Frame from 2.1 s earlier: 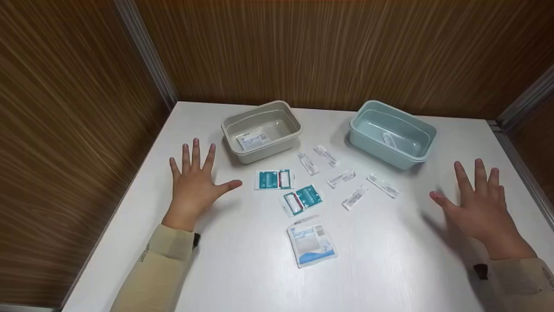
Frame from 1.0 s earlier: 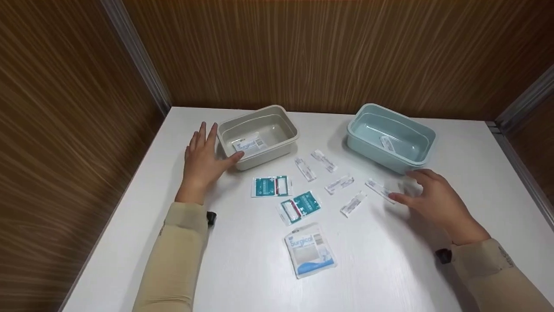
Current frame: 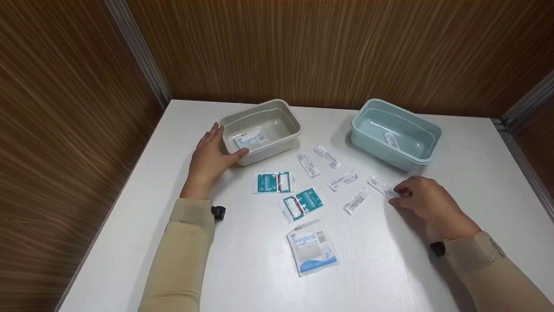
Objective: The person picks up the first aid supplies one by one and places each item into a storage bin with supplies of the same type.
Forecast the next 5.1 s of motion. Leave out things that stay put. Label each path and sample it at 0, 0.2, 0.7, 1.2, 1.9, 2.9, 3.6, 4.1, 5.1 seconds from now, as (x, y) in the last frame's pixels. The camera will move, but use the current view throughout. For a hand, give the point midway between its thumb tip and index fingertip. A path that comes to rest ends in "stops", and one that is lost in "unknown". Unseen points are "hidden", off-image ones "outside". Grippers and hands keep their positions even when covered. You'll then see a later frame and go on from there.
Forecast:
white wrapped adhesive bandage: (383, 188) (384, 189) (395, 173) (409, 137) (388, 142) stops
right hand: (397, 195) (398, 195) (408, 179) (421, 145) (424, 136) (380, 178) (364, 199) (364, 202) (364, 194)

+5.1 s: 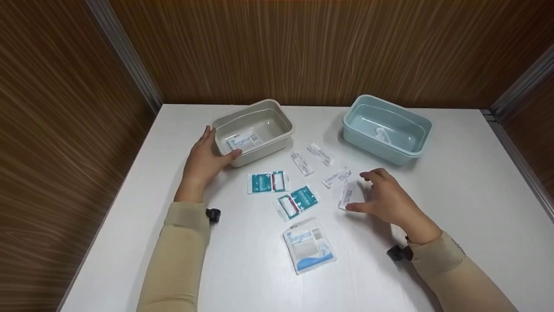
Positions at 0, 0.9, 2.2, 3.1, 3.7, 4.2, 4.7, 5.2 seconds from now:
white wrapped adhesive bandage: (347, 196) (350, 191) (400, 121) hidden hidden (401, 146) stops
right hand: (358, 190) (354, 189) (406, 119) (408, 118) (379, 130) (353, 158) (346, 172) (349, 175)

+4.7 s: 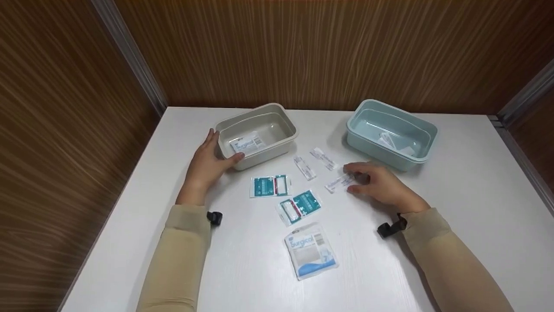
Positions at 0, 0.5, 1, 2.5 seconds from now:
white wrapped adhesive bandage: (339, 183) (340, 183) (345, 182) (408, 119)
right hand: (350, 177) (353, 180) (353, 183) (416, 123)

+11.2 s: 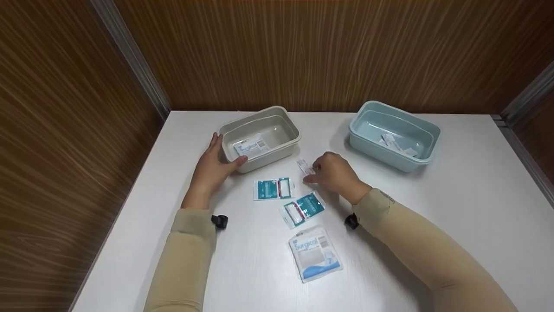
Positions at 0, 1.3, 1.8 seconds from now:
white wrapped adhesive bandage: hidden (312, 167) (323, 158)

